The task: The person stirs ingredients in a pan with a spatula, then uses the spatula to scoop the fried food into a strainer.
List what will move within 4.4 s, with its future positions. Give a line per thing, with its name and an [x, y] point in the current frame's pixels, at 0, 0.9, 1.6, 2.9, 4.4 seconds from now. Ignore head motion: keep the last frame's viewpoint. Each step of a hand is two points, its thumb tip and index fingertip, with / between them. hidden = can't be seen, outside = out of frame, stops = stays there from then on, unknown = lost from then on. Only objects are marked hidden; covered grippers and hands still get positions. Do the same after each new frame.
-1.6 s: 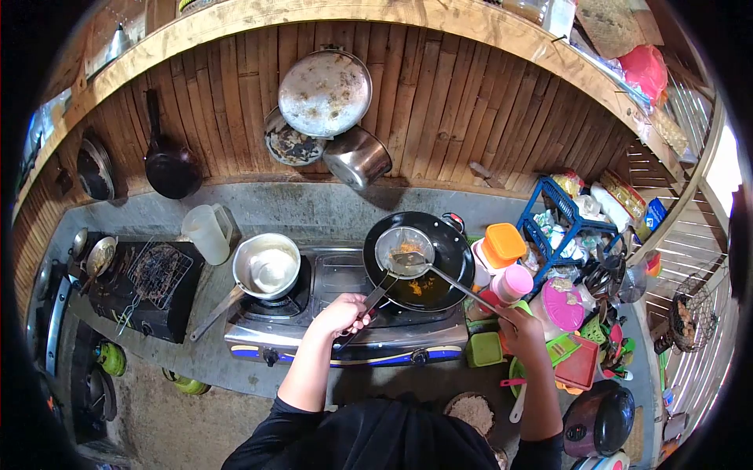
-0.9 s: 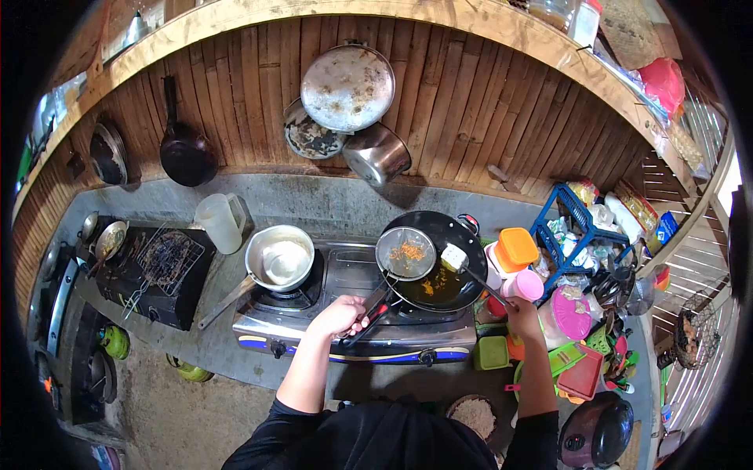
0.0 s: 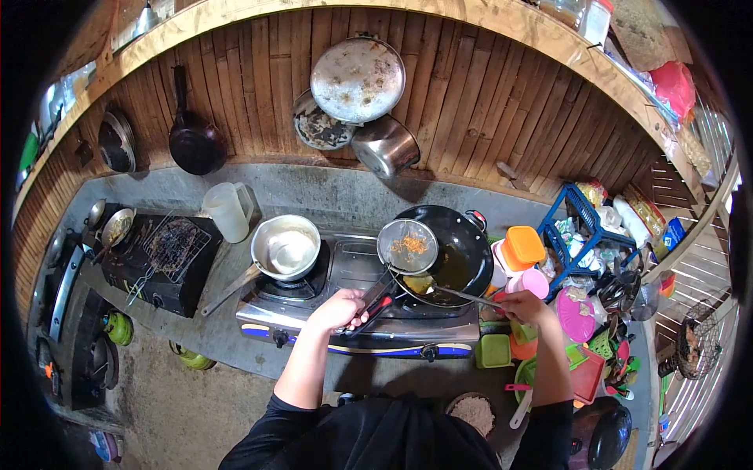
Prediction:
round metal mesh strainer: [402, 256] [401, 255] [424, 264] [425, 270] [416, 250]
long-handled metal spatula: [459, 294] [478, 292] [474, 282] [480, 292] [457, 295]
left hand: [363, 308]/[369, 309] [369, 306]/[375, 308] [389, 312]/[396, 313] [387, 321]/[392, 322] [376, 302]/[386, 300]
right hand: [505, 308]/[499, 305] [533, 301]/[527, 302] [510, 325]/[509, 314] [504, 352]/[506, 342] [498, 307]/[491, 305]

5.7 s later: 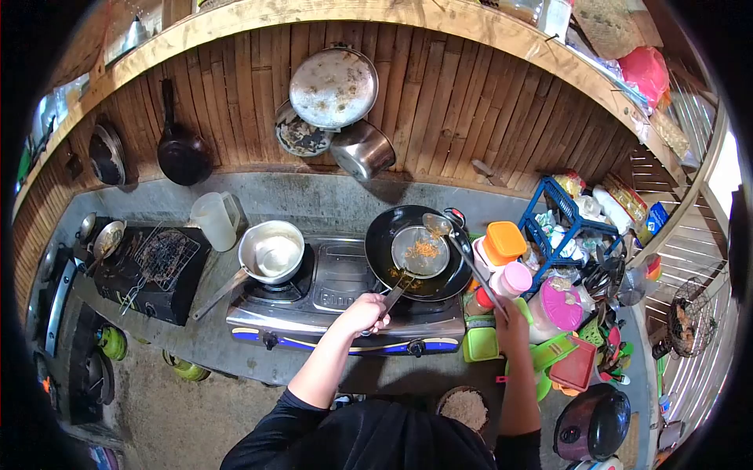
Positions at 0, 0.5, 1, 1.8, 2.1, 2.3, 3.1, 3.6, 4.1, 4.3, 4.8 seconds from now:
round metal mesh strainer: [415, 260] [414, 264] [411, 267] [404, 265] [397, 255] [392, 246] [395, 242] [393, 243] [387, 244] [397, 249] [408, 253]
long-handled metal spatula: [468, 262] [454, 289] [458, 290] [467, 284] [468, 276] [463, 268] [437, 290] [435, 286] [475, 274] [478, 256] [461, 272]
left hand: [384, 310]/[390, 310] [384, 314]/[390, 315] [382, 318]/[387, 317] [374, 314]/[378, 314] [364, 305]/[368, 306] [360, 295]/[367, 296] [362, 289]/[367, 290] [359, 291]/[365, 292] [360, 292]/[367, 294] [369, 295]/[376, 297] [378, 298]/[384, 299]
right hand: [500, 311]/[501, 299] [478, 348]/[479, 335] [479, 352]/[479, 340] [484, 337]/[485, 326] [489, 307]/[490, 298] [480, 293]/[479, 288] [470, 302]/[466, 300] [482, 293]/[475, 295] [517, 292]/[511, 293] [512, 285]/[508, 284] [494, 309]/[495, 300]

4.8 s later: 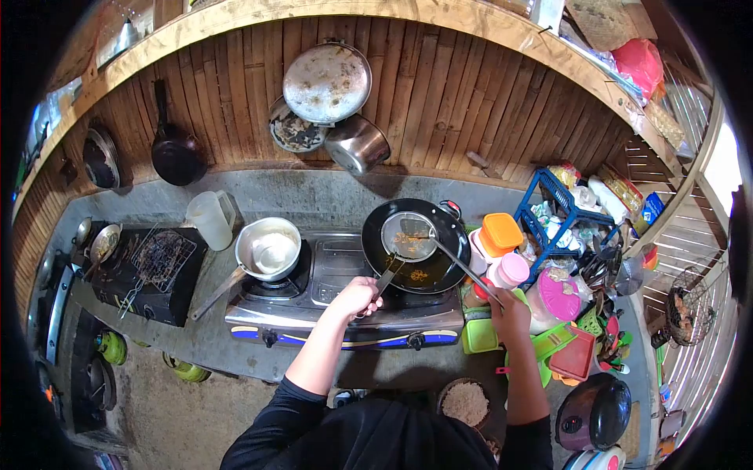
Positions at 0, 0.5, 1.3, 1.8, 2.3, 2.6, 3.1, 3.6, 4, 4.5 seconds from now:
round metal mesh strainer: [405, 246] [405, 245] [388, 245] [403, 249] [447, 267] [438, 258] [443, 255] [441, 254] [457, 244] [453, 255]
long-handled metal spatula: [459, 263] [463, 261] [468, 262] [462, 266] [414, 261] [414, 265] [418, 274] [415, 271] [408, 271] [379, 260]
left hand: [377, 291]/[383, 293] [373, 292]/[377, 294] [353, 278]/[354, 287] [371, 286]/[375, 277] [432, 285]/[431, 308] [431, 292]/[427, 311] [424, 294]/[425, 311] [422, 291]/[426, 307] [412, 288]/[420, 305] [379, 279]/[378, 293]
right hand: [492, 300]/[493, 291] [494, 307]/[496, 297] [496, 312]/[497, 302] [483, 313]/[483, 305] [432, 316]/[429, 314] [422, 318]/[419, 317] [440, 299]/[431, 305] [425, 295]/[418, 303] [455, 295]/[442, 299] [489, 286]/[485, 293]

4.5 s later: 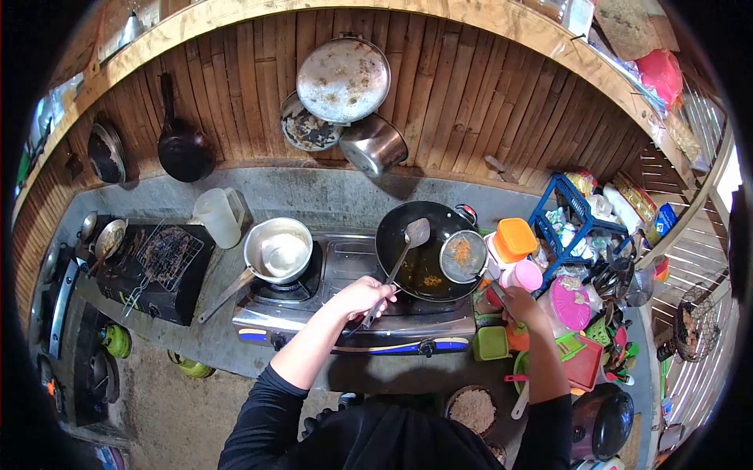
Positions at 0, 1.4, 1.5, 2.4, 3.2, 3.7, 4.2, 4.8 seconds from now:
round metal mesh strainer: [469, 263] [450, 260] [460, 261] [418, 263] [459, 262] [417, 261] [466, 260] [424, 269]
long-handled metal spatula: [395, 269] [381, 258] [382, 258] [377, 260] [379, 261] [374, 259] stops
left hand: [395, 289]/[393, 303] [384, 275]/[382, 286] [385, 276]/[382, 287] [380, 277]/[376, 288] [382, 279]/[377, 290] [376, 277]/[373, 287] [378, 282]/[373, 291] [374, 284]/[370, 294]
right hand: [505, 297]/[501, 303] [493, 293]/[490, 295] [500, 293]/[497, 295] [456, 298]/[452, 299] [488, 300]/[488, 298] [456, 297]/[452, 298] [507, 295]/[503, 293] [468, 300]/[467, 301]

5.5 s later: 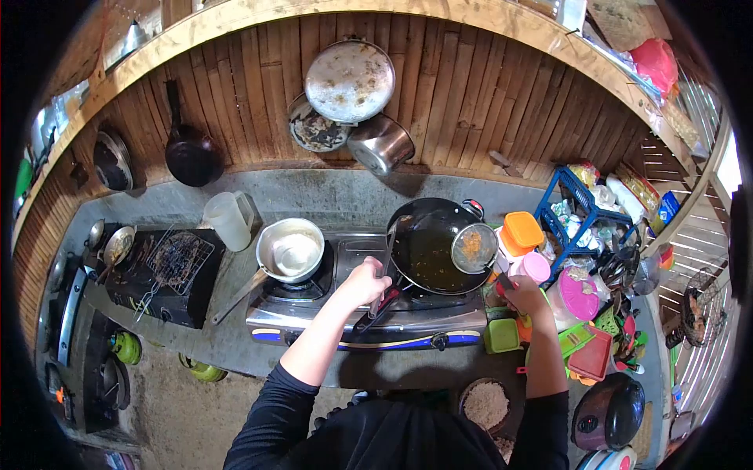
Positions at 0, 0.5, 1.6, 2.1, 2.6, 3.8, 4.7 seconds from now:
round metal mesh strainer: [479, 255] [441, 269] [466, 265] [428, 256] [477, 253] [466, 247] [424, 256]
right hand: [503, 291]/[507, 296] [475, 301]/[473, 296] [490, 303]/[492, 299] [457, 292]/[453, 291] [497, 288]/[494, 292] [492, 290]/[489, 285] [460, 294]/[455, 294]

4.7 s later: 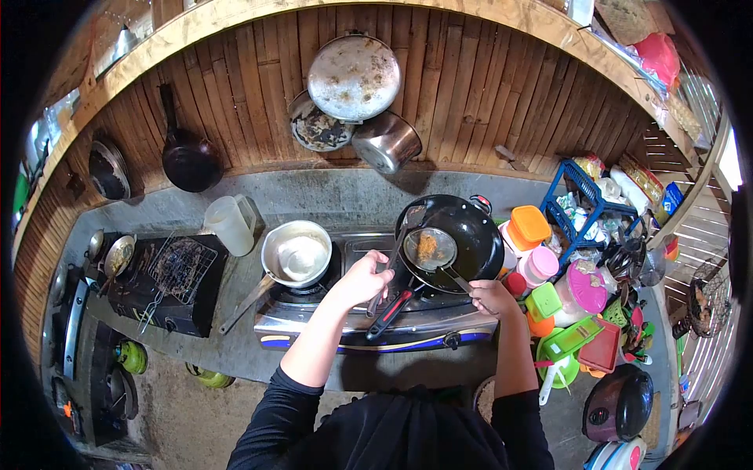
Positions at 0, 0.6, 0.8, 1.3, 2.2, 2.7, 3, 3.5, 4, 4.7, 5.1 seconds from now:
round metal mesh strainer: [435, 256] [492, 255] [480, 260] [440, 263] [467, 265] [438, 256] [464, 259] [466, 264] [450, 257] [482, 250] [490, 246]
long-handled metal spatula: [394, 251] [397, 253] [398, 254] [391, 255] [396, 256] [386, 260] [388, 261] [399, 265] [402, 259] [428, 269] [444, 270]
left hand: [392, 274]/[388, 264] [395, 277]/[391, 266] [396, 277]/[392, 267] [389, 277]/[385, 266] [393, 280]/[389, 271] [383, 283]/[378, 272] [385, 286]/[381, 275] [395, 293]/[392, 279] [402, 289]/[394, 273] [428, 301]/[416, 288] [449, 303]/[438, 295]
right hand: [473, 294]/[468, 294] [522, 293]/[517, 285] [515, 298]/[511, 288] [483, 292]/[478, 290] [507, 299]/[502, 291] [484, 289]/[484, 294] [509, 293]/[502, 288] [504, 299]/[498, 293] [489, 300]/[483, 296] [500, 304]/[501, 293] [503, 302]/[504, 290]

